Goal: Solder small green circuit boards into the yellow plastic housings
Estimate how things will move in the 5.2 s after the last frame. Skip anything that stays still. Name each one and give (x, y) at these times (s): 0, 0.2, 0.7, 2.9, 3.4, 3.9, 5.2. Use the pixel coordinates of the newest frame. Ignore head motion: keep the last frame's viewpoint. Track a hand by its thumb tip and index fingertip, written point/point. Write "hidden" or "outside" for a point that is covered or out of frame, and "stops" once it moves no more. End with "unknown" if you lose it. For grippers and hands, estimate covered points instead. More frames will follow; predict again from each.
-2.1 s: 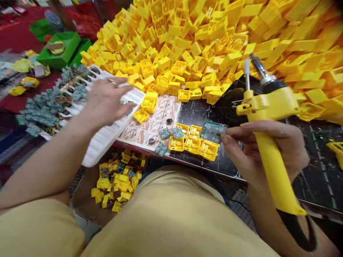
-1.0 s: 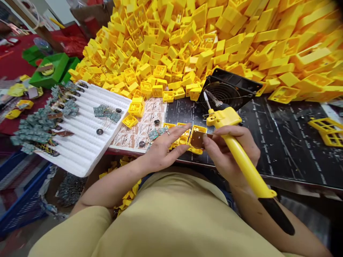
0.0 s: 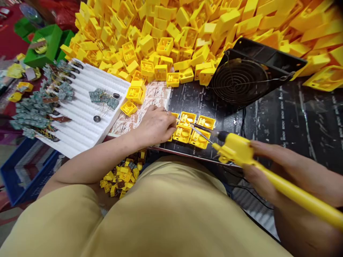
yellow soldering gun: (240, 161) (234, 166) (229, 165) hidden hidden (242, 146) (214, 120)
small green circuit board: (113, 103) (113, 103) (113, 103) (113, 103) (113, 103) (113, 103) (102, 76)
left hand: (173, 127)/(169, 129) (173, 127)/(170, 131) (172, 127)/(170, 131) (173, 132)/(170, 136) (172, 131)/(170, 136) (177, 133)/(175, 128) (102, 44)/(107, 60)

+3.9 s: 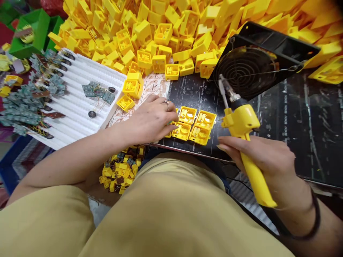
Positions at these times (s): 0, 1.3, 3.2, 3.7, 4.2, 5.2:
yellow soldering gun: (244, 143) (217, 115) hidden hidden (236, 177) (242, 167)
yellow plastic housing: (200, 135) (200, 135) (182, 132) stops
small green circuit board: (108, 97) (95, 67) hidden hidden hidden hidden
left hand: (176, 129)/(175, 124) (93, 28)/(100, 49) (176, 130)/(173, 134) (176, 131)/(173, 134) (176, 131)/(173, 134) (177, 124)/(175, 127)
right hand: (219, 149)/(220, 140) (194, 125)/(190, 116) unknown

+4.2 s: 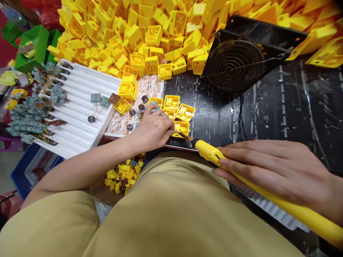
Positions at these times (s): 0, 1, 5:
yellow soldering gun: (229, 169) (236, 159) (259, 160)
yellow plastic housing: (185, 113) (185, 113) (189, 123)
left hand: (172, 129)/(169, 132) (172, 123)/(171, 126) (178, 121)/(176, 122)
right hand: (223, 171)/(222, 167) (225, 158)/(227, 157) (242, 158)/(251, 138)

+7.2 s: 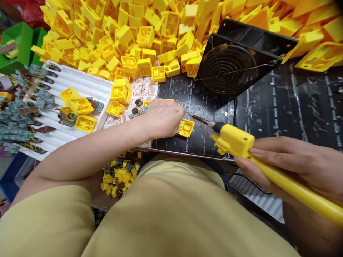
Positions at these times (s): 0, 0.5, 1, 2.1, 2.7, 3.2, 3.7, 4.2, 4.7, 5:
yellow soldering gun: (256, 161) (235, 136) (216, 113) (206, 113) (184, 124) (169, 128) (146, 126) (239, 118) (220, 110) (221, 127)
yellow plastic housing: hidden hidden (142, 127) (114, 158) hidden hidden hidden hidden hidden hidden
yellow plastic housing: hidden hidden (154, 124) (127, 157) hidden hidden hidden hidden hidden hidden
yellow plastic housing: (146, 105) (146, 105) (146, 105) (121, 143) hidden hidden hidden hidden hidden hidden
yellow plastic housing: (166, 105) (166, 105) (166, 105) (136, 135) hidden hidden hidden hidden hidden hidden
yellow plastic housing: (185, 128) (189, 128) (189, 128) (189, 128) (189, 125) (178, 130) hidden hidden hidden hidden
yellow plastic housing: hidden hidden hidden hidden hidden hidden hidden (156, 114) (161, 131) (163, 134)
yellow plastic housing: hidden hidden hidden hidden hidden hidden hidden (163, 103) (177, 123) (179, 123)
yellow plastic housing: hidden hidden hidden hidden hidden hidden hidden (153, 103) (155, 112) (153, 110)
yellow plastic housing: hidden hidden hidden hidden hidden hidden hidden hidden (204, 117) (197, 121)
left hand: (172, 119)/(173, 119) (175, 122)/(178, 122) (119, 123)/(123, 124) (119, 168)/(128, 134) (141, 159)/(143, 153) (133, 158)/(135, 158) (108, 151)/(112, 143) (160, 119)/(163, 98) (160, 119)/(163, 101) (168, 139)/(179, 120)

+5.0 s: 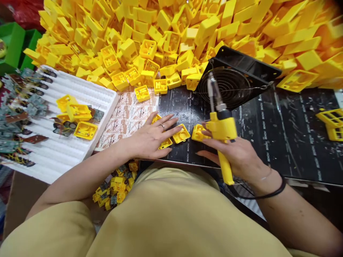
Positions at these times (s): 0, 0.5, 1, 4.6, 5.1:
yellow soldering gun: (222, 139) (224, 132) (196, 112) hidden (198, 140)
yellow plastic housing: (165, 143) (163, 147) (161, 152) stops
yellow plastic housing: (181, 133) (184, 147) (180, 153) stops
yellow plastic housing: (156, 120) (154, 122) (156, 123) (166, 135) (166, 135)
yellow plastic housing: (199, 133) (204, 132) (182, 124) (183, 134) (183, 134)
pair of wired green circuit boards: hidden hidden hidden (95, 115) (125, 135)
left hand: (171, 149)/(181, 130) (182, 151)/(178, 135) (155, 126)/(162, 118) (95, 130)/(88, 130) (112, 137)/(112, 140)
right hand: (204, 148)/(203, 139) (207, 140)/(206, 134) (179, 131)/(179, 118) unknown

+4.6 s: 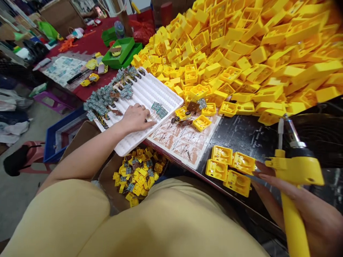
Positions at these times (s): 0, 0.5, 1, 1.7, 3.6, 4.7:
yellow soldering gun: hidden (278, 178) (264, 175) (245, 173) (297, 229) (318, 213)
pair of wired green circuit boards: (159, 110) (185, 136) (187, 153) (180, 150) hidden hidden
left hand: (154, 121)/(147, 118) (179, 133)/(173, 135) (187, 136)/(177, 134) (188, 138)/(179, 134) (204, 158)/(201, 160) (205, 157)/(199, 160)

